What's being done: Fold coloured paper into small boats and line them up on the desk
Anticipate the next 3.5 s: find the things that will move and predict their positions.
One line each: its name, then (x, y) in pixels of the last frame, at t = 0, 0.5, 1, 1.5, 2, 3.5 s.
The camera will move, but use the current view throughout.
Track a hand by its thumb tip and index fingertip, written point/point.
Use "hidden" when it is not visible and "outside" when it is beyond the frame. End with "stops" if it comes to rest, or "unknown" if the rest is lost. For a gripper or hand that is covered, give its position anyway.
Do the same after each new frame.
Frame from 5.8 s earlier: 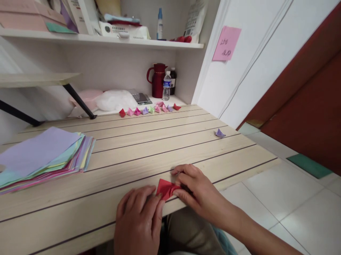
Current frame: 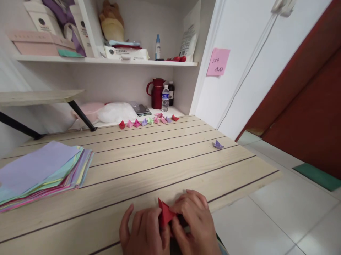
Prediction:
red folded paper: (166, 213) (169, 215) (183, 208) (168, 201) (166, 212) (168, 223)
left hand: (159, 215)/(163, 210) (167, 226)/(164, 212) (151, 218)/(164, 205) (168, 221)/(162, 205) (155, 209)/(160, 199) unknown
right hand: (180, 213)/(173, 219) (177, 212)/(171, 214) (180, 204)/(187, 213) (176, 201)/(179, 213) (173, 211)/(162, 201) (176, 219)/(167, 214)

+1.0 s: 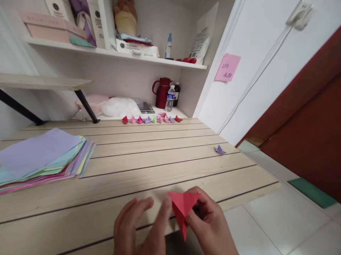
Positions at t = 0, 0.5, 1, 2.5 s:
red folded paper: (183, 208) (169, 199) (166, 209) (167, 221)
left hand: (151, 214)/(166, 203) (168, 219)/(163, 202) (155, 206)/(161, 196) unknown
right hand: (181, 203)/(187, 213) (176, 200)/(178, 212) (172, 210)/(162, 198) (175, 217)/(167, 211)

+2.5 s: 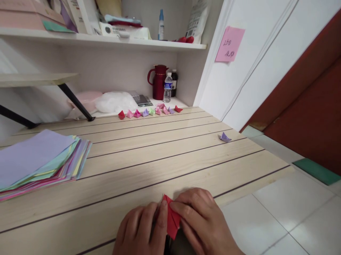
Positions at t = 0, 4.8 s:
red folded paper: (172, 219) (176, 254)

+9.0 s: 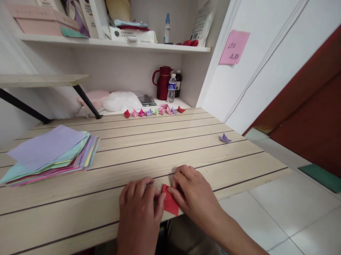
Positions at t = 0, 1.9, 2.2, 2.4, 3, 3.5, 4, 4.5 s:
red folded paper: (170, 201) (184, 200) (184, 202) (177, 208) (171, 210) (173, 208) stops
right hand: (171, 186)/(175, 189) (185, 201)/(184, 203) (194, 205)/(186, 204) (211, 210)/(201, 191) (184, 214)/(173, 204) (187, 214)/(174, 204) (185, 211)/(177, 206) (187, 214)/(180, 209)

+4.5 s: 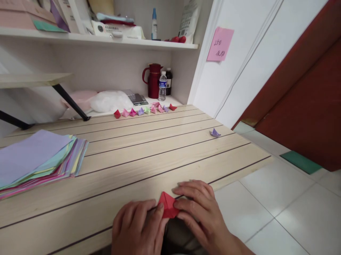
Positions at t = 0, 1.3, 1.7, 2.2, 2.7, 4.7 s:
red folded paper: (168, 205) (164, 201) (167, 197) (164, 194) (164, 198) (153, 118)
left hand: (158, 214)/(163, 206) (152, 210)/(150, 208) (154, 227)/(170, 203) (154, 233)/(165, 202) (150, 238)/(158, 205) (140, 144)/(133, 134)
right hand: (182, 211)/(175, 207) (172, 195)/(178, 202) (173, 195)/(179, 201) (178, 226)/(166, 204) (191, 218)/(170, 202) (155, 116)/(157, 123)

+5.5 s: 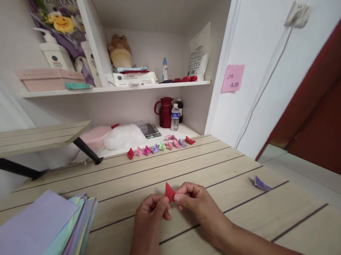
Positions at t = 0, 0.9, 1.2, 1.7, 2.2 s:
red folded paper: (169, 192) (175, 211) (175, 211) (177, 206) (176, 207)
left hand: (167, 196)/(167, 208) (171, 202)/(171, 219) (171, 202)/(171, 215) (172, 200)/(169, 211) (171, 200)/(167, 213)
right hand: (172, 195)/(178, 201) (179, 210)/(168, 198) (178, 210)/(170, 203) (175, 208)/(168, 199) (172, 211)/(175, 203)

